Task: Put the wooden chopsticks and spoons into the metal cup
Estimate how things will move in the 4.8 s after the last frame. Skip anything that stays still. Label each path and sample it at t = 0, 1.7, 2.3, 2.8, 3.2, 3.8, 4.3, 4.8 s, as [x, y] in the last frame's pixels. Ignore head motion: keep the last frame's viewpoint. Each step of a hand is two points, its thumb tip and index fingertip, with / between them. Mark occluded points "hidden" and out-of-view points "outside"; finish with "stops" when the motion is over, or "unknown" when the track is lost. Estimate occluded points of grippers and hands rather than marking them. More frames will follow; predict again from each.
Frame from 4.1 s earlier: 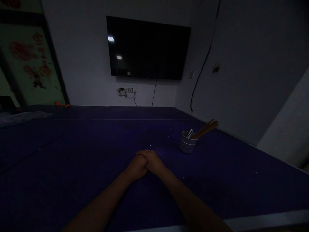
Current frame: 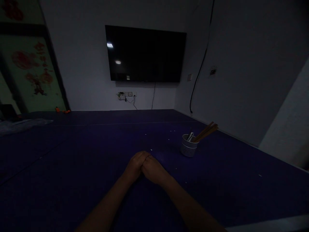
metal cup: [189, 146] [189, 146] [189, 146] [189, 146] [189, 146] [189, 146] [190, 145] [153, 147]
bundle of wooden chopsticks and spoons: [205, 133] [205, 133] [205, 133] [205, 133] [205, 133] [205, 133] [204, 133] [163, 132]
white spoon: [190, 137] [190, 137] [190, 137] [190, 137] [190, 137] [190, 137] [190, 137] [151, 138]
right hand: [142, 167]/[138, 166] [134, 170]/[133, 157] unknown

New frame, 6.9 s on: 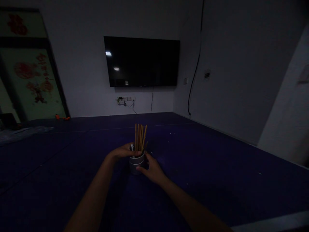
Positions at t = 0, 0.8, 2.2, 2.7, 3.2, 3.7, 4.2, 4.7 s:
left hand: [140, 155]/[143, 149] [142, 157]/[144, 152] [148, 157]/[145, 149] [148, 152]/[147, 141] [144, 149]/[146, 141] [146, 151]/[146, 147] [146, 153]/[145, 146] [143, 157]/[143, 149]

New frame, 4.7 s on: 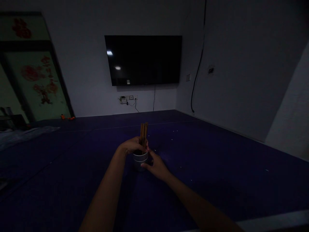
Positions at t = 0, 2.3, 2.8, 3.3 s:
bundle of wooden chopsticks and spoons: [143, 138] hidden hidden [104, 151]

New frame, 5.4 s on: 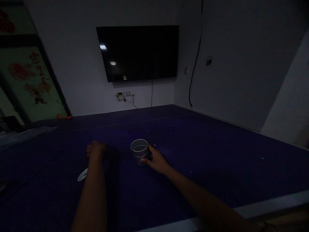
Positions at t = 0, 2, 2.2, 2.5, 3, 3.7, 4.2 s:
metal cup: [140, 152] hidden [113, 145] stops
bundle of wooden chopsticks and spoons: hidden hidden hidden [97, 162] [97, 162] [98, 156] [95, 155]
white spoon: hidden [84, 173] [84, 173] [84, 173] [84, 173] [76, 175] [73, 177]
right hand: [141, 161]/[143, 143] [143, 156]/[146, 141] stops

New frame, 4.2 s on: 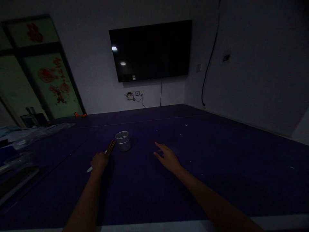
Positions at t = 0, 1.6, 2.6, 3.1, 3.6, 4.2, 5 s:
white spoon: [91, 168] hidden [103, 147] [101, 157] [98, 167] [97, 166] [77, 175]
single wooden chopstick: hidden hidden hidden hidden [106, 161] [102, 154] [102, 154]

